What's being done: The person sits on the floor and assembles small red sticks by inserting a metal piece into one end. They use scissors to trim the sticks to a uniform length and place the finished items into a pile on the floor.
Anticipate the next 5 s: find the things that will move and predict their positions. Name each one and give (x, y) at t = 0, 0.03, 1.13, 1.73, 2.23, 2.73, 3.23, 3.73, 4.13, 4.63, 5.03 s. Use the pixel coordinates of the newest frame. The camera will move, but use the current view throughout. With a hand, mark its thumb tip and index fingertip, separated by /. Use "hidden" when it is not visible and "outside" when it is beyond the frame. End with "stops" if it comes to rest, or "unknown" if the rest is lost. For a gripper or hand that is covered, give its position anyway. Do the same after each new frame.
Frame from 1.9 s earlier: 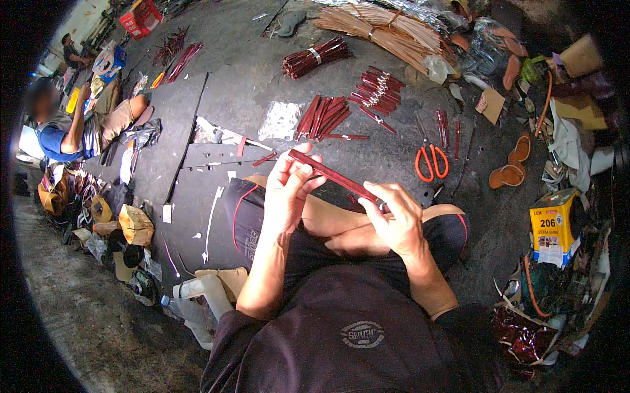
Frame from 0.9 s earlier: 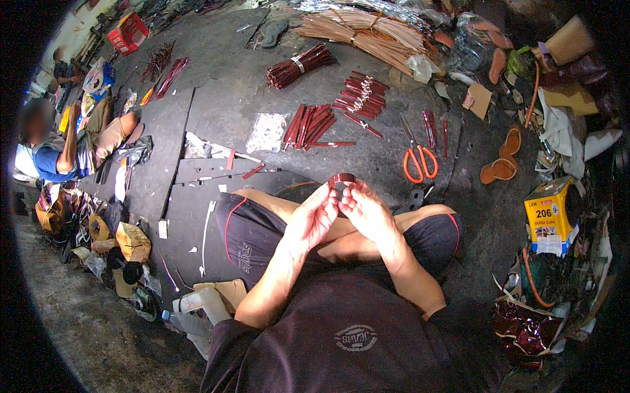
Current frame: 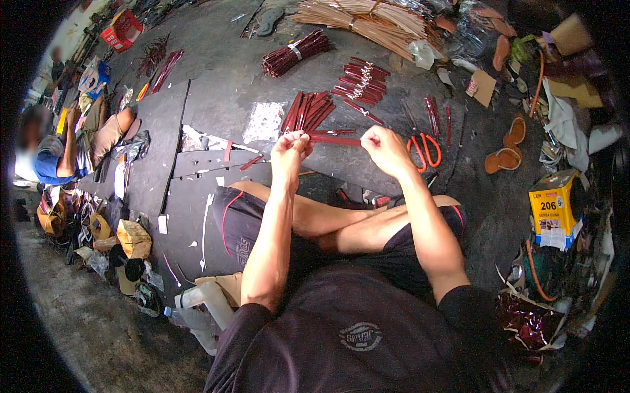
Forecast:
plain glossy red strip: (334, 140) (332, 139) (333, 149) stops
red strip with metal buckle: (333, 132) (333, 132) (337, 137) (338, 144) stops
short red strip with metal piece: (344, 196) (344, 196) hidden hidden hidden hidden hidden hidden hidden (342, 169) (343, 182)
left hand: (304, 139)/(303, 136) (304, 135)/(304, 133) (311, 145)/(306, 144) (311, 147)/(307, 147) (311, 149)/(307, 151) (311, 148)/(308, 149) (309, 148)/(306, 150) (293, 145)/(291, 148) (292, 143)/(292, 146) (294, 141)/(295, 145) (298, 142)/(297, 146)
right hand: (362, 145)/(365, 144) (361, 140)/(364, 139) (358, 143)/(355, 141) (359, 145)/(359, 143) (364, 144)/(365, 144) (362, 156)/(367, 153) (362, 156)/(367, 152) (361, 154)/(367, 151) (341, 191)/(339, 189) (353, 154)/(356, 152) (352, 171)/(356, 170)

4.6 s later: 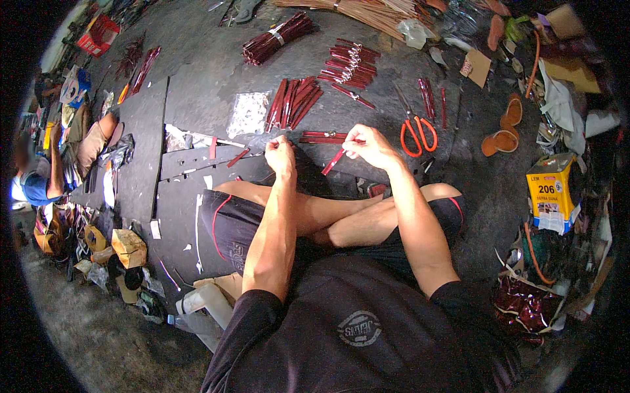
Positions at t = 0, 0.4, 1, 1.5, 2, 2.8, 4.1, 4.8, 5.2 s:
short red strip with metal piece: (334, 161) (336, 174) stops
left hand: (281, 134)/(282, 139) (285, 135)/(285, 139) (298, 141)/(292, 141) (301, 141)/(294, 140) (301, 141)/(296, 140) (301, 141)/(296, 141) (302, 141)/(296, 140) (306, 140)/(290, 140) (310, 141)/(292, 140)
right hand: (344, 145)/(348, 142) (345, 162)/(348, 161) (354, 137)/(356, 133) (351, 138)/(356, 131) (351, 137)/(356, 133) (351, 137)/(356, 133) (349, 138)/(353, 135) (406, 138)/(423, 121) (414, 144)/(428, 127)

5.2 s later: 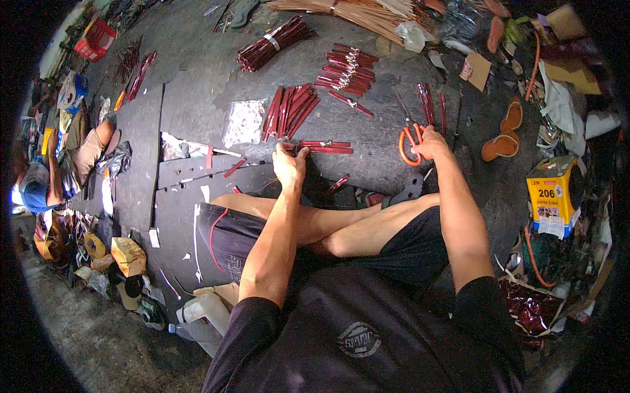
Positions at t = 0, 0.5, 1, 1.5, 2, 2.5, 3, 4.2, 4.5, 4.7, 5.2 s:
orange-handled scissors: (411, 132) (410, 123) (362, 183) (355, 181) (353, 179) (353, 179) (353, 178) (355, 160) (355, 159) (352, 167) (357, 171)
left hand: (308, 149)/(289, 148) (306, 151)/(289, 148) (308, 150)/(291, 147) (308, 151)/(291, 147) (308, 151)/(291, 147) (310, 149)/(291, 147) (317, 152)/(291, 146) (317, 152)/(293, 147) (321, 152)/(296, 147) stops
right hand: (413, 151)/(428, 133) (403, 121)/(410, 129) (378, 154)/(349, 200) (367, 151)/(343, 199) (365, 151)/(343, 198) (361, 152)/(344, 198) (360, 151)/(345, 199) (350, 124)/(354, 185) (349, 124)/(356, 184) (349, 136)/(352, 190) (350, 163)/(354, 189)

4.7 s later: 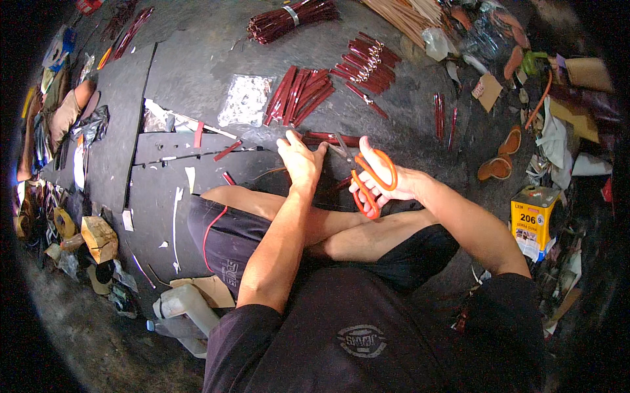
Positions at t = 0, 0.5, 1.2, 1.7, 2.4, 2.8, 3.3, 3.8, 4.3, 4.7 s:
plain glossy red strip: (331, 142) (330, 142) (331, 142) (323, 143) (322, 142) (324, 143) (331, 151) (345, 145) (337, 152) (334, 150)
orange-handled scissors: (363, 171) (364, 173) (368, 165) (371, 151) (363, 147) (360, 150) (375, 184) (389, 203) (395, 178) (381, 189)
left hand: (324, 145)/(297, 135) (326, 146)/(297, 136) (323, 146)/(298, 135) (338, 155)/(339, 164) (353, 157)/(365, 152) (352, 157)/(360, 156) (323, 159)/(311, 156) (329, 137)/(322, 139) (323, 146)/(316, 144) (317, 146)/(306, 146)
right hand: (369, 139)/(357, 193) (360, 165)/(356, 191) (371, 128)/(362, 190) (366, 108)/(371, 180) (348, 107)/(360, 179) (349, 114)/(357, 179) (387, 151)/(365, 208) (403, 189)/(372, 221) (418, 157)/(379, 192) (398, 162)/(369, 210)

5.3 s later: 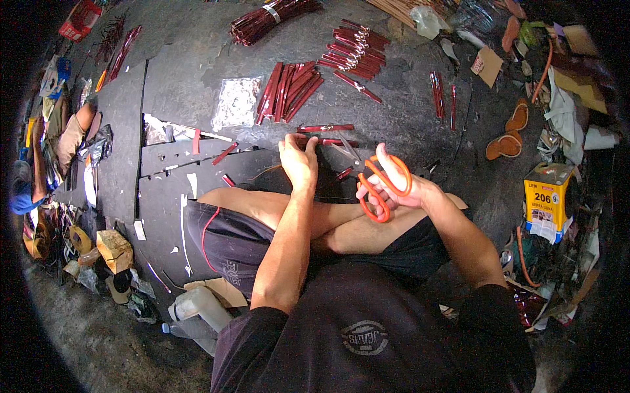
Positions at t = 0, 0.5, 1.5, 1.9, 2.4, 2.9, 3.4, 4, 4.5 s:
plain glossy red strip: (330, 141) (328, 141) (328, 144) (328, 142) (327, 141) (327, 142) (327, 142) (319, 141) (315, 138)
orange-handled scissors: (373, 175) (372, 175) (370, 179) (370, 174) (373, 171) (371, 174) (372, 169) (368, 147) (362, 144)
left hand: (314, 139)/(301, 140) (321, 147)/(311, 156) (329, 149)/(315, 160) (329, 146)/(315, 157) (329, 146)/(317, 158) (328, 146)/(316, 157) (329, 146)/(316, 156) (352, 154)/(369, 151) (353, 152)/(366, 151)
right hand: (385, 145)/(366, 199) (382, 147)/(362, 198) (379, 153)/(364, 202) (379, 145)/(364, 198) (372, 143)/(371, 192) (375, 147)/(364, 197) (374, 137)/(366, 194) (362, 103)/(368, 177) (357, 101)/(362, 172)

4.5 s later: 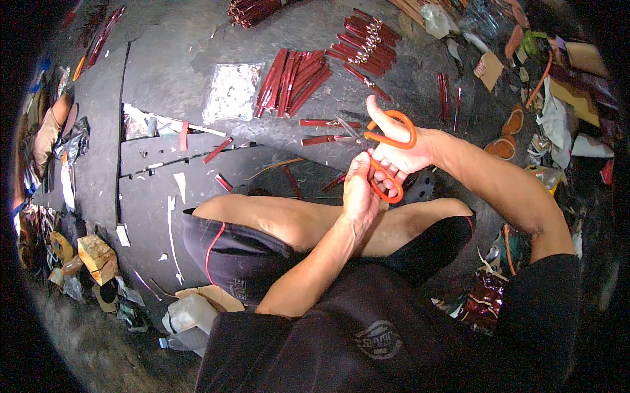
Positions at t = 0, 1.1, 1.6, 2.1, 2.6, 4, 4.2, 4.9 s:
plain glossy red strip: (329, 139) (344, 138) (349, 154) stops
orange-handled scissors: (378, 147) (437, 208) (425, 134) (435, 139) stops
left hand: (363, 153)/(375, 152) (306, 122)/(302, 124) (295, 114)/(281, 106) (207, 123)/(198, 120) (302, 157)/(309, 150) (345, 187)/(347, 184) (346, 186)/(347, 184) (345, 167)/(347, 166)
right hand: (374, 101)/(374, 176) (457, 200)/(422, 221) (426, 137)/(442, 125) (396, 137)/(406, 126) (361, 185)/(364, 150) (363, 210)/(364, 192) (366, 204)/(365, 191) (364, 186)/(367, 179)

